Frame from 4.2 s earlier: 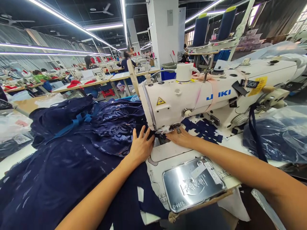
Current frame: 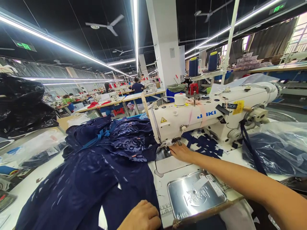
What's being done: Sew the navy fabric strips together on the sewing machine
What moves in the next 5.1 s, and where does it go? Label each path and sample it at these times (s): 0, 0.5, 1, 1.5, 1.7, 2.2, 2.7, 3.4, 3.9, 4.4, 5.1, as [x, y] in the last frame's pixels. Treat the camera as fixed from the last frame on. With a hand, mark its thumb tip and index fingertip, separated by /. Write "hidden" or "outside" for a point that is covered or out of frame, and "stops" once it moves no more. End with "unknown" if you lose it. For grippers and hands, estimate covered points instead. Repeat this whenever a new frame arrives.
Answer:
navy fabric garment panel: [143, 188] [152, 160] [152, 164] [154, 162] [155, 162] [153, 164] [154, 167] [152, 166] [154, 164] [155, 162] [154, 157]
small navy fabric tab: hidden hidden [193, 150] [184, 151] [179, 156] [178, 156] [170, 155] [170, 157] [168, 152] [168, 151] [168, 149]
left hand: [157, 221]/[154, 229] [166, 158]/[168, 157] [165, 173]/[170, 164] [166, 166]/[170, 165] [169, 165]/[169, 167] [168, 168]/[171, 168] [167, 171]/[171, 168] [165, 171]/[170, 167] [169, 165]/[171, 163] [169, 162]/[171, 161] [168, 159]/[171, 157]
right hand: [171, 150]/[169, 148] [192, 154]/[195, 156] [196, 153]/[196, 156] [185, 151]/[183, 152] [178, 153]/[176, 154] [179, 156]/[180, 157] [172, 156]/[172, 158] [174, 162]/[171, 163] [175, 155]/[170, 155] [177, 154]/[170, 153] [176, 151]/[170, 151]

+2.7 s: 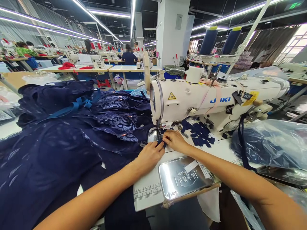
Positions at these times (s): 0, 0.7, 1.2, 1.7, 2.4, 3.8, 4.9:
navy fabric garment panel: [143, 148] [141, 147] [144, 145] [145, 143] [145, 138] [144, 133] [141, 129]
small navy fabric tab: [162, 138] [161, 140] [160, 135] stops
left hand: [158, 153]/[162, 151] [156, 153]/[161, 150] [160, 147]/[162, 146] [160, 145]/[162, 144] [160, 142]/[163, 140] [155, 143]/[161, 141] [151, 137]/[158, 135]
right hand: [164, 139]/[164, 141] [166, 146]/[162, 145] [168, 139]/[161, 138] [169, 138]/[161, 136] [168, 135]/[162, 134] [166, 140]/[162, 141] [165, 136]/[161, 134]

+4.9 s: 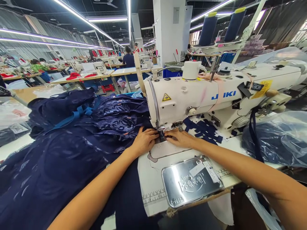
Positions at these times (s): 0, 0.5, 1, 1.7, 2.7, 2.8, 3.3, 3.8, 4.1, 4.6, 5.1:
navy fabric garment panel: [141, 133] [140, 130] [140, 129] [140, 129] [136, 129] stops
navy fabric garment panel: [130, 201] [130, 201] [130, 201] [130, 201] [150, 192] [149, 166] [150, 146] [149, 152] [148, 151] [148, 149] [149, 145]
small navy fabric tab: hidden hidden hidden hidden [189, 132] [188, 132] [177, 133] [166, 138] [164, 138] [163, 141] [162, 136]
left hand: [153, 139]/[160, 137] [150, 139]/[154, 135] [150, 136]/[157, 133] [151, 134]/[156, 131] [152, 184]/[149, 200] [159, 162]/[158, 174] [160, 150]/[165, 150] [161, 155]/[166, 150] [162, 153]/[165, 151] [159, 156]/[162, 153] [162, 149]/[165, 148]
right hand: [167, 138]/[163, 135] [167, 132]/[166, 134] [167, 135]/[167, 136] [167, 133]/[165, 133] [188, 130]/[186, 130] [187, 129]/[186, 129] [177, 138]/[176, 136] [169, 138]/[170, 140] [168, 140]/[169, 142] [169, 146]/[165, 145] [171, 140]/[164, 139]

